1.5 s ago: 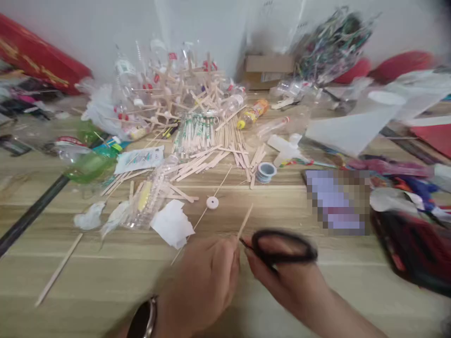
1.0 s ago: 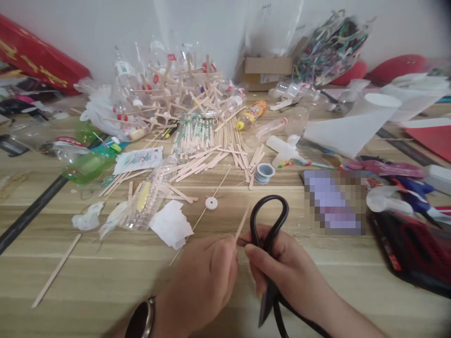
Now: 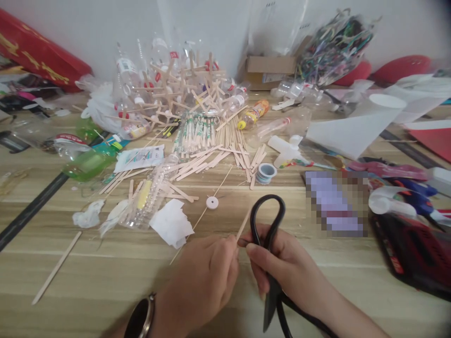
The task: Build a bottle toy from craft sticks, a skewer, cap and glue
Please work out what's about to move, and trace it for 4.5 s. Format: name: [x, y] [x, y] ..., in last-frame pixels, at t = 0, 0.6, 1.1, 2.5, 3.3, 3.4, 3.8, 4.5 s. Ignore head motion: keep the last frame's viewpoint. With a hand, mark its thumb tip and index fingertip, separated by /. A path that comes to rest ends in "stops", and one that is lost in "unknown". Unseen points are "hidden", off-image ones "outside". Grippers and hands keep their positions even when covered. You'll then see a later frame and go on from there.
black scissors: [271, 269] [273, 258] [267, 268] [271, 265] [275, 275] [278, 277] [279, 261] [274, 280]
left hand: [231, 250]/[239, 250] [230, 249]/[239, 253] [231, 248]/[239, 256] [230, 247]/[237, 259] [236, 253]/[244, 248] [238, 253]/[246, 248] [239, 254]/[246, 241] [232, 255]/[243, 246]
right hand: [244, 243]/[232, 254] [244, 249]/[234, 249] [245, 242]/[233, 249] [244, 249]/[238, 252] [242, 241]/[234, 247] [245, 240]/[239, 249] [253, 244]/[244, 248] [251, 252]/[238, 251]

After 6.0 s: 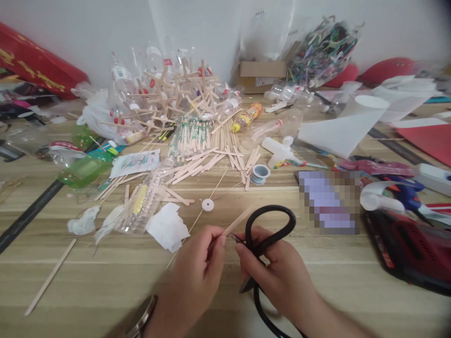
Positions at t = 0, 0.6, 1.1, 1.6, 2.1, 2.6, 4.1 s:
black scissors: [257, 267] [264, 258] [265, 269] [255, 255] [277, 271] [274, 264] [280, 274]
flat wooden craft stick: [225, 233] [229, 236] [234, 235] [231, 234] [236, 234] stops
left hand: [223, 236]/[228, 243] [224, 243]/[233, 247] [230, 250]/[235, 238] [226, 247]/[234, 236] [222, 254]/[237, 221] [230, 257]/[245, 224] [224, 255]/[243, 221]
right hand: [236, 242]/[231, 253] [244, 243]/[234, 246] [242, 241]/[236, 247] [241, 242]/[234, 246] [239, 232]/[244, 251] [247, 245]/[242, 250] [241, 228]/[257, 267]

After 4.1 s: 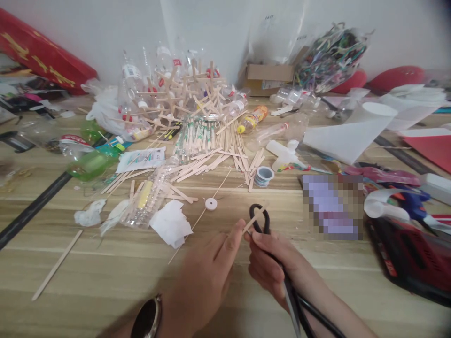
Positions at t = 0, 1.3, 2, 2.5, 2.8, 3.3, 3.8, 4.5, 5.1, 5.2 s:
black scissors: [283, 272] [278, 284] [280, 272] [270, 274] [272, 265] [268, 265] [270, 264] [272, 277] [272, 266] [274, 269]
flat wooden craft stick: [243, 231] [246, 232] [244, 232] [227, 225] [231, 230] [235, 234] [238, 235] [242, 235] stops
left hand: [227, 252]/[248, 219] [232, 255]/[251, 222] [224, 252]/[248, 222] [228, 231]/[227, 253] [227, 237]/[234, 240] [228, 241]/[235, 245] [231, 249]/[240, 236] [229, 256]/[246, 238] [235, 255]/[248, 234] [235, 255]/[247, 233]
right hand: [246, 226]/[260, 265] [259, 247]/[246, 244] [246, 231]/[247, 246] [241, 242]/[245, 255] [246, 237]/[254, 250] [246, 236]/[260, 263] [244, 238]/[252, 257] [241, 235]/[250, 262] [246, 238]/[256, 257] [243, 236]/[257, 263]

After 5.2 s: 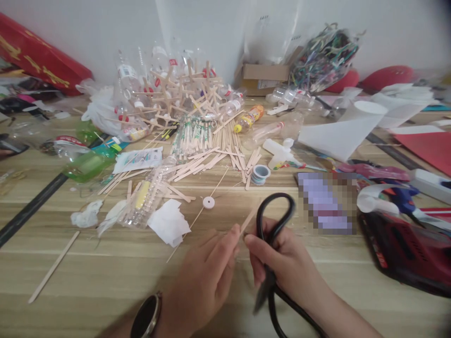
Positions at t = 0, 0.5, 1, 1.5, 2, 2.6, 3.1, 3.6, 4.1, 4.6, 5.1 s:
black scissors: [270, 263] [275, 263] [273, 278] [263, 260] [262, 259] [263, 257] [266, 254] [268, 268] [271, 276] [268, 266] [272, 267]
flat wooden craft stick: [240, 232] [239, 231] [241, 230] [223, 222] [230, 231] [230, 233] [231, 232] [232, 234] [239, 242] [238, 241] [225, 224]
left hand: [232, 250]/[244, 229] [232, 250]/[244, 236] [232, 249]/[243, 235] [220, 227]/[227, 216] [226, 234]/[224, 247] [225, 223]/[218, 250] [227, 226]/[220, 249] [231, 226]/[220, 249] [234, 240]/[228, 257] [234, 239]/[229, 256] [223, 221]/[227, 229]
right hand: [240, 232]/[254, 258] [246, 239]/[246, 249] [247, 240]/[245, 247] [238, 234]/[248, 251] [243, 235]/[251, 256] [236, 236]/[248, 261] [240, 233]/[248, 255] [241, 241]/[239, 244] [240, 238]/[247, 264] [238, 242]/[247, 264] [243, 231]/[249, 248]

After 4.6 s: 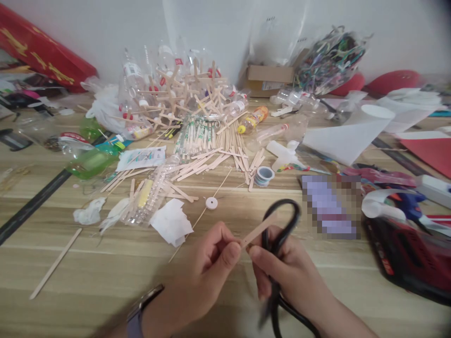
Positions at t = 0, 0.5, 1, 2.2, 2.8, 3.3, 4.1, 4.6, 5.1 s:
black scissors: [275, 269] [279, 271] [270, 264] [279, 275] [277, 274] [271, 266] [269, 279] [275, 264] [284, 265]
flat wooden craft stick: [244, 243] [231, 226] [233, 232] [245, 234] [244, 233] [242, 234] [241, 234] [243, 234] [245, 230]
left hand: [241, 242]/[234, 258] [229, 223]/[232, 230] [228, 235]/[231, 243] [234, 252]/[246, 256] [235, 247]/[241, 255] [235, 246]/[240, 254] [241, 241]/[248, 235] [240, 242]/[251, 233] [242, 242]/[252, 244]
right hand: [245, 244]/[253, 267] [250, 233]/[254, 250] [249, 239]/[257, 262] [247, 233]/[267, 273] [244, 232]/[258, 263] [242, 239]/[254, 258] [258, 240]/[247, 236] [246, 234]/[256, 253] [255, 241]/[250, 248]

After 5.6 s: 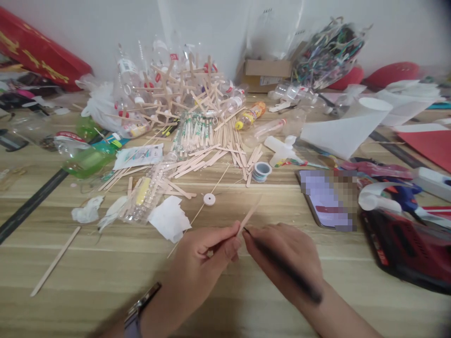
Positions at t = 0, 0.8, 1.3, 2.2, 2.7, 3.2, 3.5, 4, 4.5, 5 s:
black scissors: [281, 264] [268, 255] [266, 252] [273, 268] [253, 269] [271, 263] [268, 266] [271, 248] [259, 260] [267, 247]
flat wooden craft stick: [240, 227] [226, 223] [232, 227] [238, 228] [235, 229] [242, 228] [238, 226] [227, 231] [227, 223] [226, 228]
left hand: [238, 237]/[246, 248] [232, 224]/[234, 222] [232, 232]/[235, 240] [231, 237]/[239, 240] [237, 239]/[246, 244] [235, 245]/[245, 228] [231, 238]/[244, 226] [229, 232]/[227, 239] [231, 226]/[236, 229] [226, 229]/[237, 227]
right hand: [247, 234]/[245, 243] [243, 227]/[251, 240] [243, 229]/[256, 253] [239, 226]/[251, 252] [246, 240]/[238, 241] [241, 227]/[249, 248] [247, 240]/[240, 243] [248, 221]/[245, 222] [232, 230]/[232, 243] [238, 235]/[237, 238]

